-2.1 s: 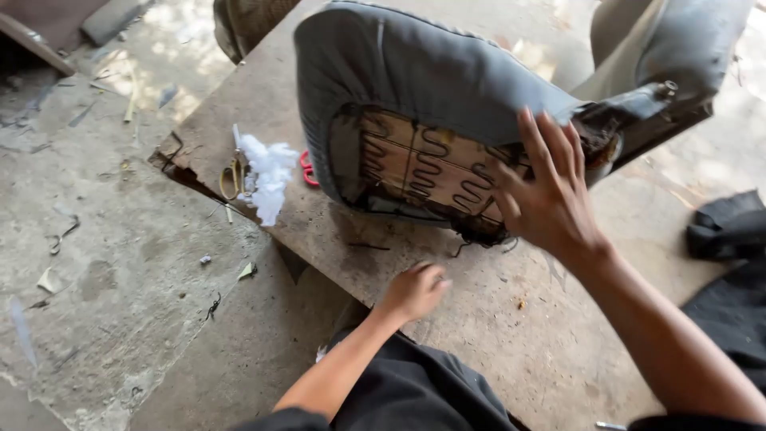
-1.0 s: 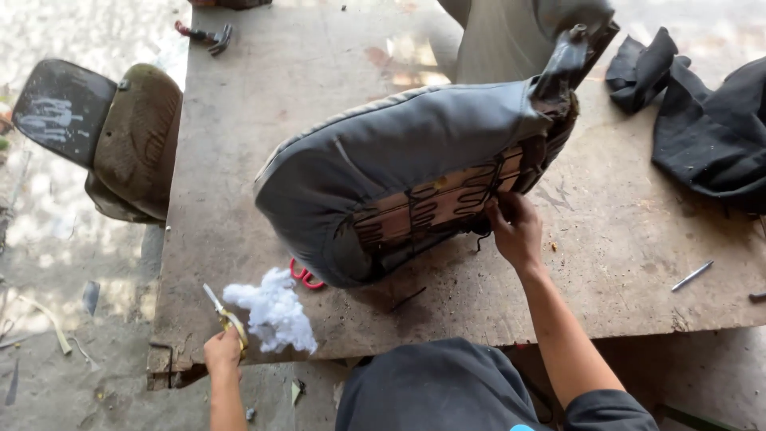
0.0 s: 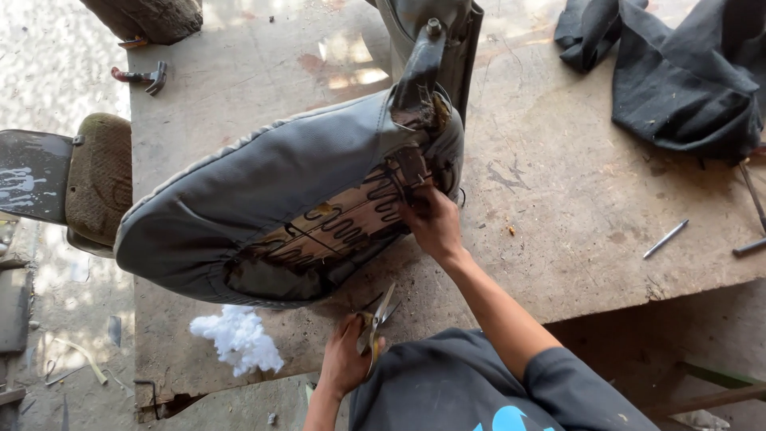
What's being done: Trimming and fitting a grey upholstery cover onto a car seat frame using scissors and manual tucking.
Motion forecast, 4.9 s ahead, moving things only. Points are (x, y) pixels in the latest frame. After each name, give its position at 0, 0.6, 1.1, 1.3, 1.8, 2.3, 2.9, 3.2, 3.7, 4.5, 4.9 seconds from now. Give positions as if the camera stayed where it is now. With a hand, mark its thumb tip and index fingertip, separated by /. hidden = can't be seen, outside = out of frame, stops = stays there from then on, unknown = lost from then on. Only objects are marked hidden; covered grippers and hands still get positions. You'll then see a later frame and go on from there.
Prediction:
gold-handled scissors: (376, 323) (385, 267) (387, 251) (384, 272) (359, 268) (375, 238) (405, 303) (416, 287) (389, 320) stops
short black cord offcut: hidden hidden (433, 250) (457, 243) hidden hidden (484, 270) stops
long black drawstring cord: hidden hidden hidden hidden hidden hidden hidden hidden (455, 216) (486, 205) (463, 219)
left hand: (380, 338)/(368, 323) (400, 282)/(393, 268) (393, 265)/(379, 266) (385, 294)/(378, 291) (366, 284)/(361, 271) (368, 264)/(358, 262) (406, 316)/(397, 299) (426, 280)/(418, 267) (457, 251)/(452, 247) (505, 228)/(499, 250) (467, 224)/(464, 231)
right hand: (397, 207)/(410, 195) (432, 237)/(428, 249) (430, 251)/(429, 262) (440, 224)/(442, 213) (401, 187)/(398, 183) (407, 223)/(406, 224) (474, 245)/(489, 227) (454, 210)/(466, 185) (460, 222)/(456, 221) (482, 202)/(479, 188) (461, 191)/(449, 210)

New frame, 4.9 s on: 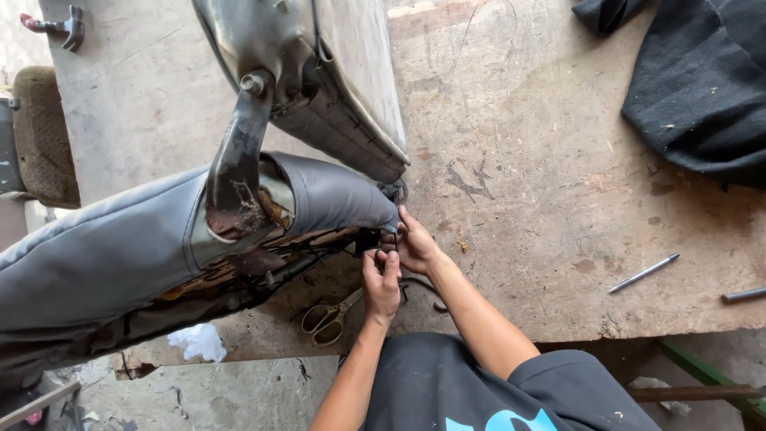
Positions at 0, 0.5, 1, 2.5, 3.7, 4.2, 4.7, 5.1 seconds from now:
long black drawstring cord: (393, 242) (399, 234) (406, 228) (381, 251) (370, 273) (331, 290) (338, 286) (355, 300)
left hand: (391, 254)/(389, 260) (408, 236)/(410, 232) (406, 232)/(414, 226) (379, 263)/(382, 277) (353, 266)/(353, 249) (302, 425)/(318, 415) (343, 268)/(348, 268) (336, 272)/(340, 291)
right hand: (399, 205)/(384, 225) (394, 196)/(396, 220) (385, 192)/(391, 216) (383, 225)/(381, 231) (379, 237)/(378, 237) (329, 272)/(325, 273) (332, 294)/(333, 304) (393, 255)/(390, 251)

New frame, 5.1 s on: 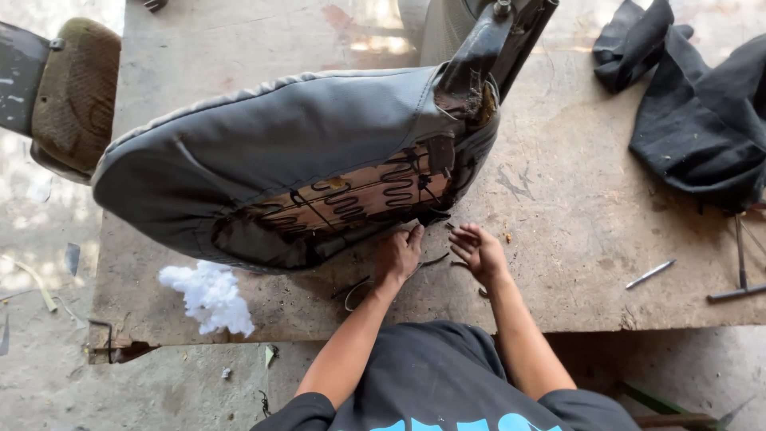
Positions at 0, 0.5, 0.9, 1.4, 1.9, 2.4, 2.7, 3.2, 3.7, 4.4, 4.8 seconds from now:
long black drawstring cord: (433, 260) (412, 260) (407, 233) (398, 239) (396, 223) (412, 221) (411, 221) (415, 243) (415, 244) (418, 222) (421, 227)
left hand: (422, 229)/(414, 253) (406, 233)/(395, 253) (396, 245)/(385, 265) (385, 254)/(381, 264) (380, 232)/(379, 227) (410, 216)/(402, 216) (405, 219)/(403, 222) (419, 255)/(422, 256) (399, 253)/(411, 263) (425, 232)/(439, 246) (436, 233)/(443, 242)
right hand: (468, 224)/(459, 225) (437, 210)/(440, 205) (438, 208)/(448, 205) (415, 226)/(415, 226) (419, 219)/(416, 217) (419, 220)/(416, 218) (420, 221)/(417, 219) (417, 222)/(415, 220) (418, 221)/(414, 220) (424, 216)/(420, 219) (412, 222)/(416, 226)

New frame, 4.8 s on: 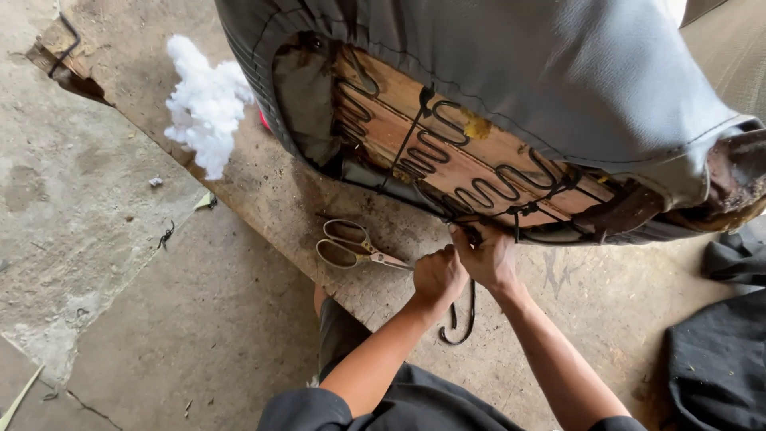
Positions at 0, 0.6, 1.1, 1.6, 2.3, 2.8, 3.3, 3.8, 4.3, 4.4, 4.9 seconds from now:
long black drawstring cord: (455, 237) (449, 254) (447, 235) (427, 235) (391, 234) (390, 232) (370, 213) (301, 201) (413, 212) (421, 216) (402, 211)
left hand: (463, 255)/(460, 268) (445, 283)/(438, 300) (439, 250)/(421, 270) (412, 243)/(397, 267) (324, 239)/(318, 250) (335, 226)/(335, 231) (291, 194)/(301, 205) (127, 133)/(126, 144) (400, 232)/(405, 200) (412, 230)/(418, 206) (377, 224)/(374, 217)
right hand: (453, 226)/(452, 233) (461, 220)/(462, 230) (455, 230)/(454, 228) (443, 239)/(447, 231) (437, 220)/(437, 217) stops

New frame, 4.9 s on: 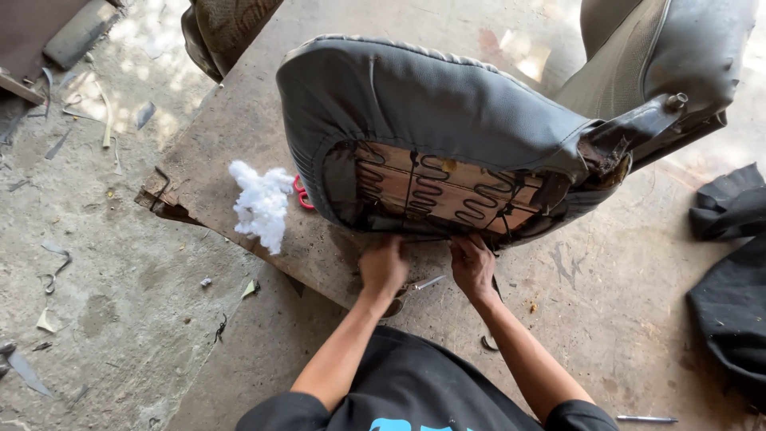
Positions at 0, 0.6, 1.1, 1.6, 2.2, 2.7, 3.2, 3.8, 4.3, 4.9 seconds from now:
left hand: (408, 255)/(405, 251) (395, 219)/(394, 212) (397, 215)/(394, 209) (410, 206)/(411, 197) (411, 229)/(422, 208) (417, 209)/(415, 205) (416, 226)/(413, 230) (419, 248)/(417, 255) (408, 231)/(412, 235) (423, 255)/(419, 262)
right hand: (453, 240)/(450, 237) (452, 239)/(451, 237) (451, 238)/(451, 236) (451, 238)/(451, 234) (450, 234)/(450, 233) (450, 237)/(450, 235) (451, 237)/(452, 235) (450, 236)/(449, 235) (443, 236)/(442, 234) (441, 229)/(437, 229)

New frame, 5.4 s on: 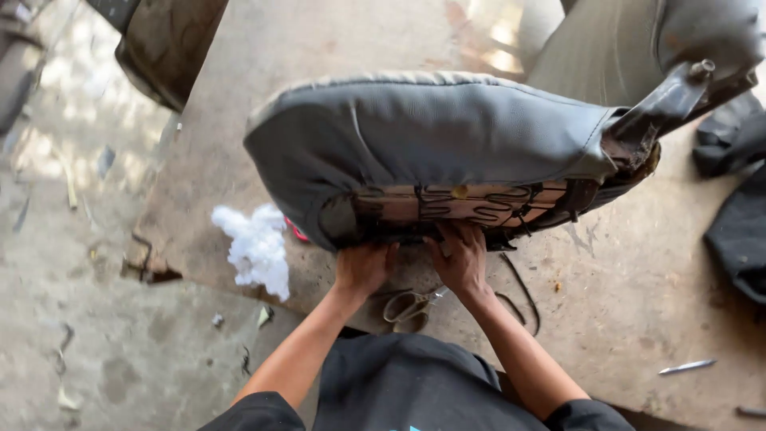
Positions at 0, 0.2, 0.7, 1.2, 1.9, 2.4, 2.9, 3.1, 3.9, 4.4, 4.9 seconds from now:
grey upholstered car seat: (443, 156) (438, 166) (425, 164) (438, 175) (429, 161) stops
red-handled scissors: (296, 230) (296, 230) (296, 230) (296, 230) (326, 214) (281, 186) (265, 290) (276, 292) (300, 303) (359, 297) (341, 307)
long black drawstring cord: (407, 243) (398, 254) (376, 281) (344, 274) hidden hidden hidden hidden hidden hidden hidden
left hand: (399, 243)/(381, 257) (397, 250)/(381, 264) (381, 246)/(365, 264) (326, 283)/(335, 286) (322, 220)/(321, 201) (276, 201)/(275, 181) (282, 279)/(284, 254) (304, 275)/(309, 257) (321, 269)/(317, 270) (349, 265)/(350, 267) (334, 274)/(330, 273)
right hand: (428, 237)/(436, 220) (417, 235)/(430, 220) (408, 224)/(416, 225) (358, 262)/(361, 259) (330, 255)/(344, 244) (334, 245)/(344, 246) (328, 249)/(338, 248) (323, 250)/(328, 246) (334, 247)/(333, 244) (335, 252)/(336, 249) (336, 253)/(339, 243)

